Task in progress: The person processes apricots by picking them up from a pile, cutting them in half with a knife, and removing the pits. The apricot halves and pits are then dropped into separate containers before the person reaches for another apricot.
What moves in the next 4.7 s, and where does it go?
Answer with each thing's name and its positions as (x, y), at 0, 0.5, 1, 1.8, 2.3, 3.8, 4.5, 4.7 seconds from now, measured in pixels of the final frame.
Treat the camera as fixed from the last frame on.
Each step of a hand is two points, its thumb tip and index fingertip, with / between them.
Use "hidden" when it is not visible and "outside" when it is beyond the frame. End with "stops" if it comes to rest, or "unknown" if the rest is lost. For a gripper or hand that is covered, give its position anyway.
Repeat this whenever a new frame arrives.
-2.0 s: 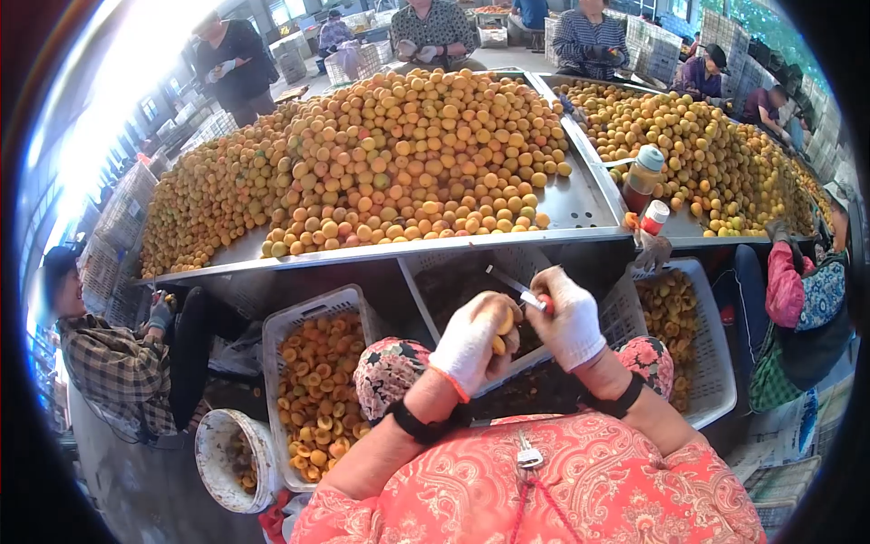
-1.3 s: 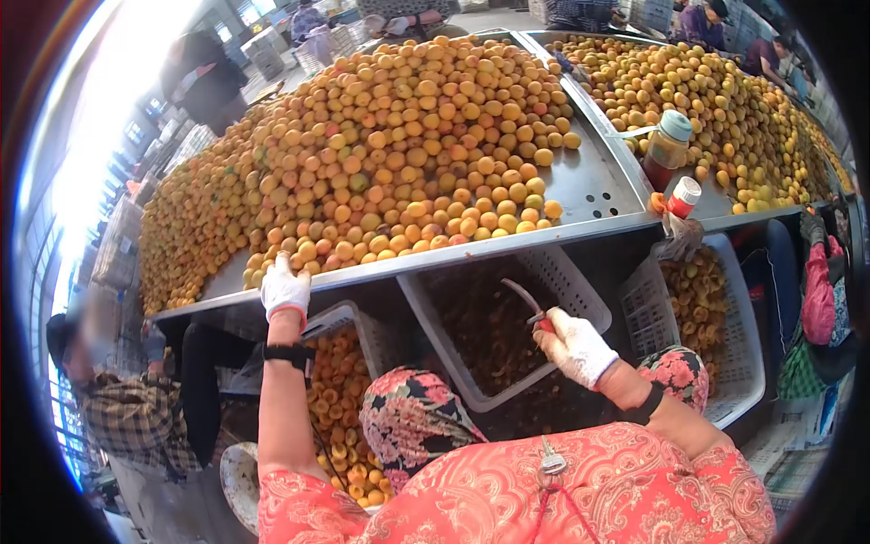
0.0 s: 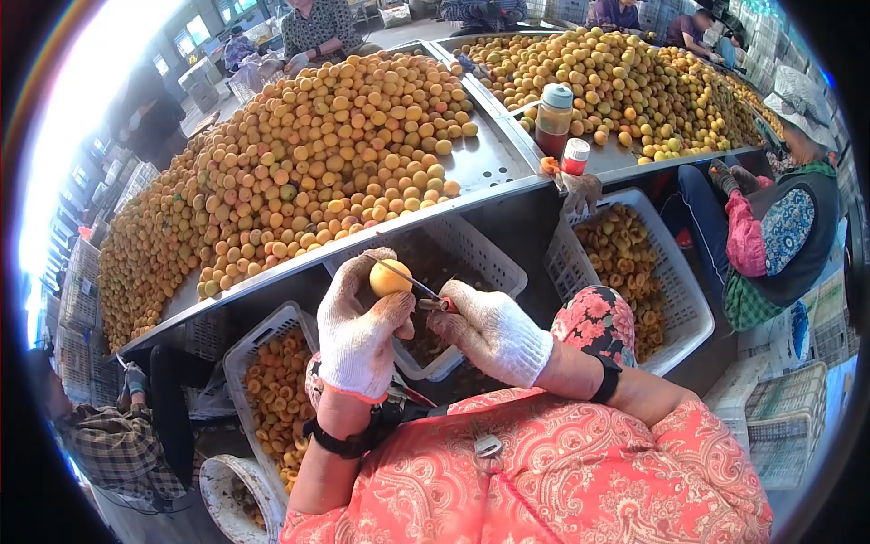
curved knife with red handle: (430, 295) (427, 292) (433, 289) (439, 278) (442, 281) (454, 222) (424, 288) (480, 249)
orange apricot: (390, 277) (391, 272) (406, 263) (421, 257) (428, 260) (444, 274) (454, 295) (456, 300)
left hand: (409, 300)/(389, 255) (410, 287)/(387, 251) (389, 254)/(406, 245) (410, 253)/(423, 244) (407, 248)/(428, 251) (447, 273)/(455, 278) (431, 281)/(471, 294) (439, 266)/(465, 304)
right hand: (438, 322)/(447, 314) (435, 319)/(448, 310) (434, 317)/(450, 306) (444, 306)/(454, 294) (446, 303)/(458, 291) (445, 246)/(454, 258) (439, 304)/(459, 292) (469, 265)/(477, 270)

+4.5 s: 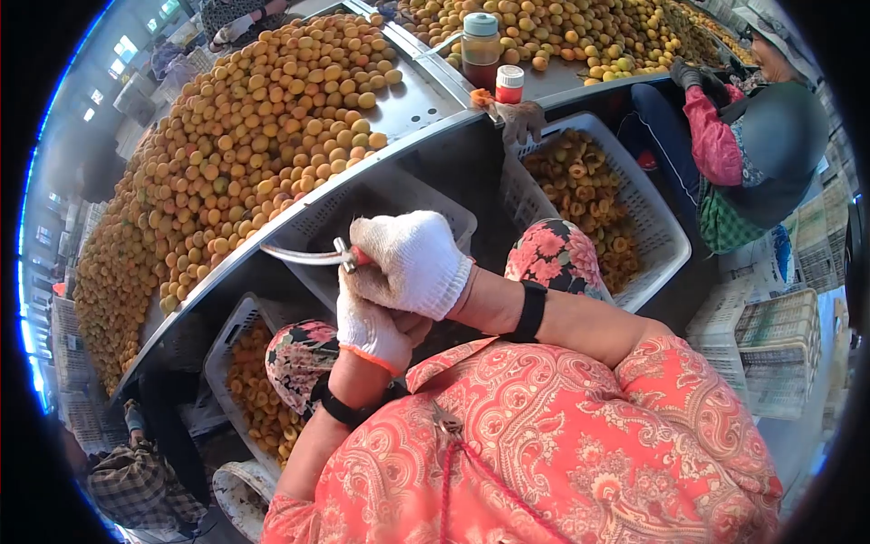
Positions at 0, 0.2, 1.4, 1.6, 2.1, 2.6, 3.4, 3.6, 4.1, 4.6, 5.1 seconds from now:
curved knife with red handle: (332, 257) (387, 200) (435, 113) (434, 125) (441, 120) (464, 106) (442, 112) (440, 123) (333, 259) (332, 267) (381, 216)
orange apricot: (370, 258) (375, 262) (373, 265) (376, 271) (371, 267) (371, 251) (369, 248) (376, 245) (355, 309) (266, 305) hidden
left hand: (345, 246)/(394, 252) (350, 229)/(384, 265) (329, 229)/(380, 243) (339, 233)/(375, 248) (332, 231)/(373, 239) (330, 221)/(380, 225) (399, 243)/(391, 221) (398, 251)/(393, 229) (362, 278)/(363, 254) (264, 301)/(271, 285) (179, 336)/(171, 335)
right hand: (352, 271)/(371, 254) (378, 222)/(390, 225) (359, 121)/(376, 184) (357, 131)/(368, 185) (366, 124)/(383, 193) (395, 95)/(393, 163) (395, 108)/(400, 171) (402, 114)/(406, 165) (349, 261)/(327, 253) (349, 276)/(343, 265) (381, 232)/(384, 223)

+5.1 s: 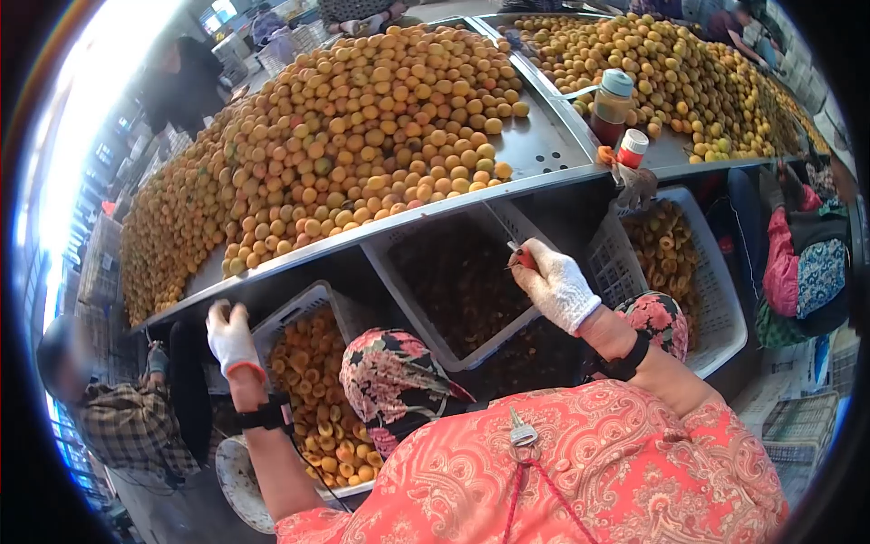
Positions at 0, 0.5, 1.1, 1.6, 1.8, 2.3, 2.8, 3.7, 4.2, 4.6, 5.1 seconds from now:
curved knife with red handle: (519, 253) (514, 246) (551, 216) (523, 270) (521, 276) (524, 268) (515, 278) (519, 263) (523, 262) (579, 280) (560, 252)
orange apricot: hidden (424, 132) (462, 147) (497, 248) (491, 251) (505, 250) (511, 252) (516, 239) (525, 241) (478, 250) (526, 284)
left hand: (243, 306)/(233, 301) (423, 145)/(430, 129) (465, 155)/(467, 140) (506, 253)/(493, 230) (502, 256)/(485, 228) (517, 264)/(508, 235) (489, 247)/(528, 248) (516, 253)/(505, 213) (500, 231)/(537, 233) (461, 243)/(501, 241) (493, 268)/(532, 266)
right hand: (517, 269)/(520, 261) (523, 266)/(526, 259) (549, 236)/(552, 238) (527, 304)/(534, 297) (525, 312)/(533, 302) (528, 299)/(541, 289) (525, 314)/(537, 294) (528, 296)/(541, 283) (532, 293)/(541, 280) (548, 318)/(575, 301) (538, 299)/(552, 268)

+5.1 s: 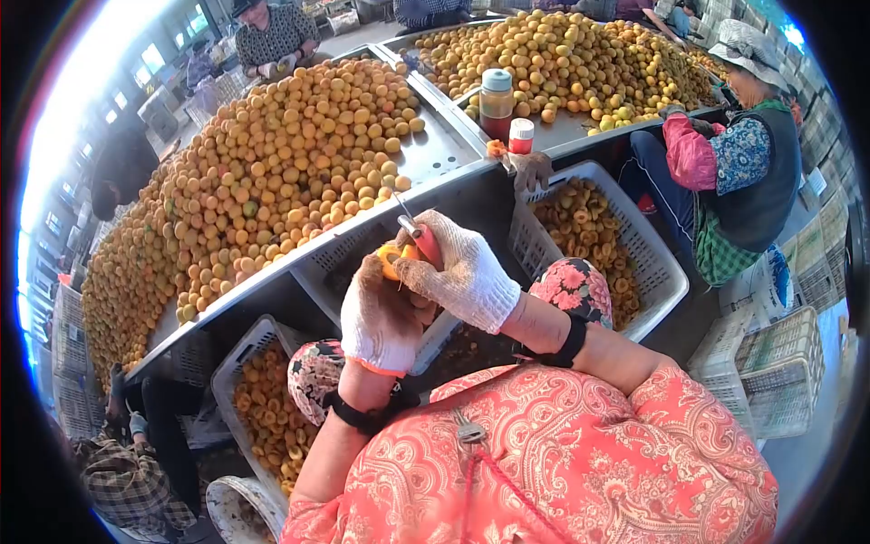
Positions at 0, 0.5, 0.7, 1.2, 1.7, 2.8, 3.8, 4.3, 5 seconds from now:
curved knife with red handle: (412, 226) (370, 283) (427, 211) (368, 280) (402, 216) (422, 195) (420, 217) (393, 239) (424, 236)
orange apricot: (396, 260) (375, 251) (377, 249) (383, 251) (396, 267) (408, 271) (407, 246) (388, 281) hidden
left hand: (369, 254)/(403, 247) (351, 249)/(379, 244) (354, 243)/(385, 238) (361, 248)/(379, 238) (376, 246)/(392, 252) (394, 252)/(413, 264) (408, 252)/(411, 263) (354, 259)/(377, 264) (188, 352)/(172, 346)
right hand: (400, 266)/(411, 241) (394, 291)/(387, 271) (406, 247)/(410, 228) (394, 297)/(393, 277) (395, 245)/(408, 243) (397, 225)/(401, 236) (410, 242)/(411, 236) (400, 264)/(401, 242) (428, 263)/(432, 250)

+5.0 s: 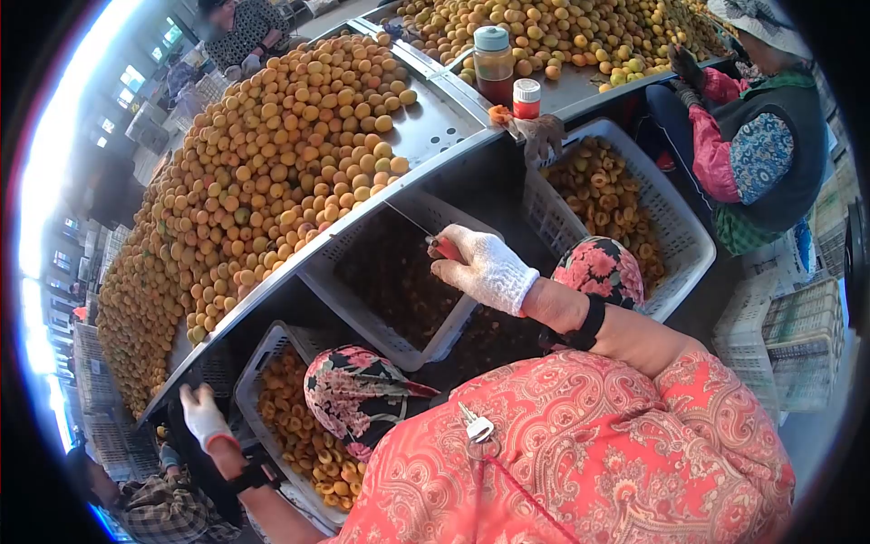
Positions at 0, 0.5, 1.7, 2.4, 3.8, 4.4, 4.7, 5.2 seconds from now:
curved knife with red handle: (427, 237) (447, 216) (414, 286) (411, 290) (412, 267) (412, 261) (414, 254) (414, 254)
orange apricot: hidden (344, 142) (371, 271) (361, 280) (376, 246) (385, 245) (393, 236) (398, 240)
left hand: (203, 382)/(187, 378) (346, 159)/(353, 138) (388, 295)/(370, 250) (377, 303)/(363, 251) (372, 249)/(377, 232) (367, 246)/(382, 228) (372, 241)/(397, 230) (402, 250)/(394, 226)
right hand: (435, 268)/(439, 250) (453, 243)/(457, 233) (424, 312)/(437, 305) (426, 321)/(436, 311) (420, 296)/(434, 280) (418, 289)/(428, 274) (422, 280)/(421, 245) (420, 283)/(433, 264)

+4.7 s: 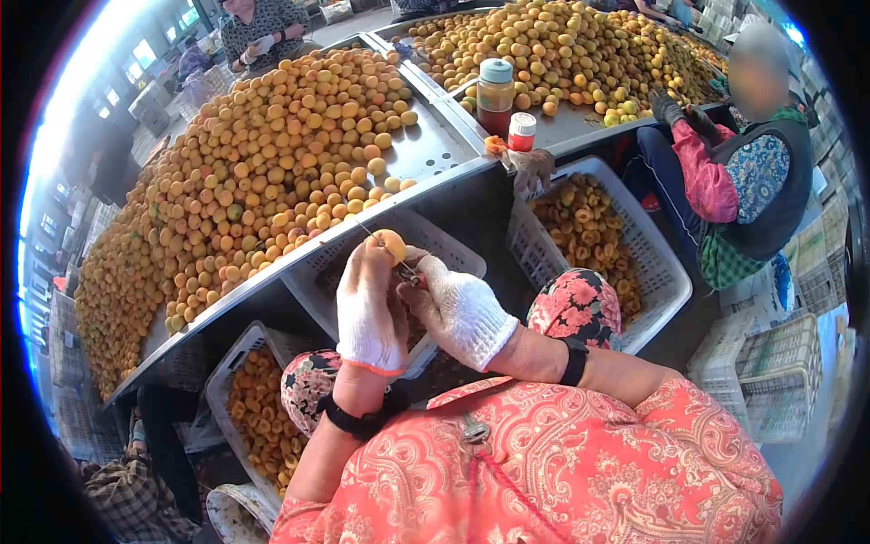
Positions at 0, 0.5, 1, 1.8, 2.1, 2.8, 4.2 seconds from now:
curved knife with red handle: (404, 267) (404, 266) (408, 266) (446, 236) (437, 224) (387, 243) (375, 306)
left hand: (367, 249)/(391, 242) (394, 261)/(388, 238) (384, 251)/(394, 247) (423, 278)/(434, 274) (436, 283)/(440, 281) (390, 281)/(415, 269) (379, 289)/(415, 283)
right hand: (409, 292)/(411, 259) (408, 294)/(421, 278) (413, 290)/(418, 268) (434, 252)/(444, 255) (428, 249)/(443, 266) (378, 260)/(405, 283) (386, 311)/(397, 301)

